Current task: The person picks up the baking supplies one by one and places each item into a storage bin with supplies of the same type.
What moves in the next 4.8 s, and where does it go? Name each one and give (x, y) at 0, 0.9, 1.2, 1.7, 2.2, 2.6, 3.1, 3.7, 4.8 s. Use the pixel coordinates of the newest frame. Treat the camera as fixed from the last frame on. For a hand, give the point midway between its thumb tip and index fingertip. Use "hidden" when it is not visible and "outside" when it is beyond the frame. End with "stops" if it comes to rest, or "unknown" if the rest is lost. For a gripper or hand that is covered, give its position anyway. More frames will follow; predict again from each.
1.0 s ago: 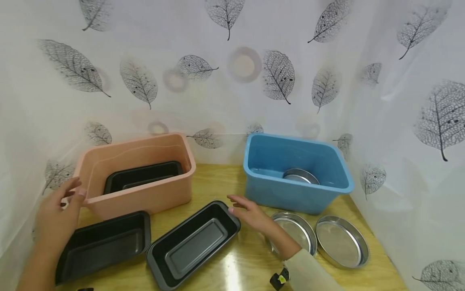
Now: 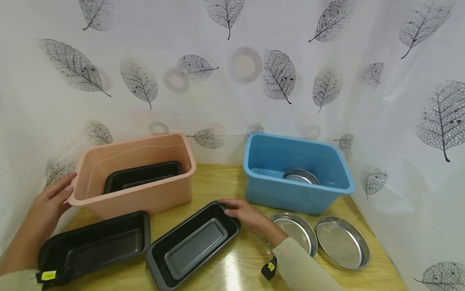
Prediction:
black rectangular loaf pan: (194, 246) (194, 245) (194, 246) (197, 241) (198, 231) (190, 220) (173, 197) (159, 166) (142, 165)
right hand: (220, 206) (219, 208) (219, 208) (225, 206) (229, 197) (227, 184) (214, 163) (199, 142) (166, 139)

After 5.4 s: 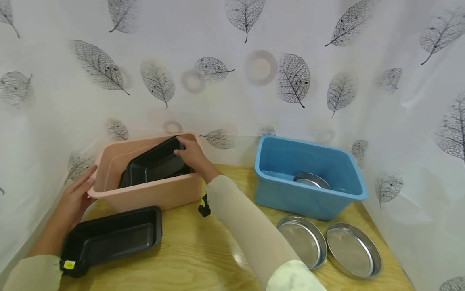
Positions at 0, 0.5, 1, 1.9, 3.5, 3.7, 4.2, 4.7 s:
right hand: (175, 142) (174, 147) (175, 147) (179, 143) (164, 218) (158, 223) (152, 223) (155, 217)

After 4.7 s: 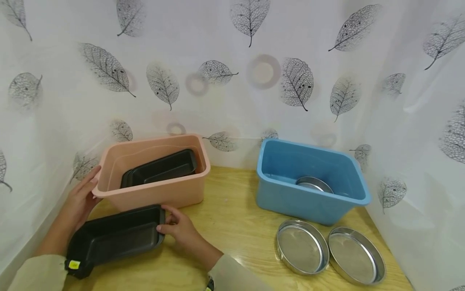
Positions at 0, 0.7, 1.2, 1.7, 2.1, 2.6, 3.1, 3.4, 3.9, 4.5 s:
black rectangular loaf pan: (117, 236) (120, 235) (119, 234) (121, 235) (120, 245) (122, 247) (123, 247) (122, 248) (122, 247) (127, 246)
right hand: (158, 218) (167, 210) (165, 209) (163, 214) (165, 216) (164, 219) (166, 220) (162, 221) (160, 220) (167, 219)

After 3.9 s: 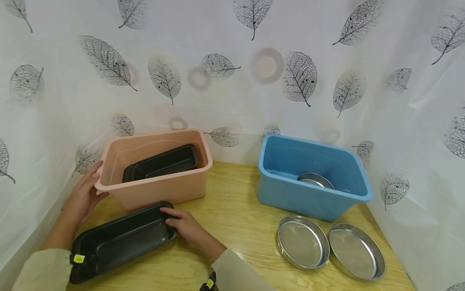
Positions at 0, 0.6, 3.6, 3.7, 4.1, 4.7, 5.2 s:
black rectangular loaf pan: (124, 241) (129, 240) (159, 156) (160, 156) (159, 157) (162, 160) (164, 162)
right hand: (161, 215) (168, 214) (195, 136) (194, 135) (187, 137) (182, 139) (182, 140)

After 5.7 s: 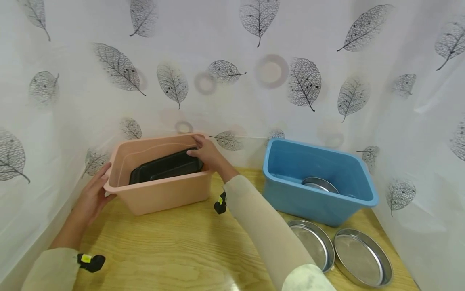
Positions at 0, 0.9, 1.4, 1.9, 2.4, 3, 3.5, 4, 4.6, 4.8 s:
right hand: (188, 143) (195, 142) (205, 142) (240, 141) (291, 147) (341, 160) (372, 174) (376, 185) stops

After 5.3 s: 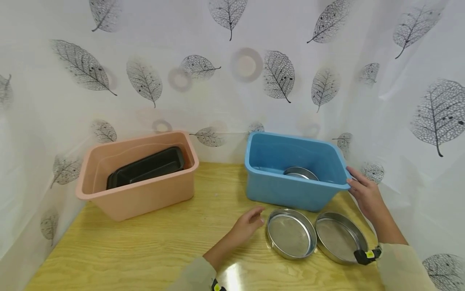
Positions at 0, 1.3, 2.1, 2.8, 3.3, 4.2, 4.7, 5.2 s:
round steel pan: (291, 234) (287, 234) (278, 230) (287, 218) (290, 200) (297, 165) (306, 154) (307, 157)
left hand: (264, 214) (272, 219) (262, 215) (266, 203) (269, 187) (276, 154) (288, 141) (296, 143)

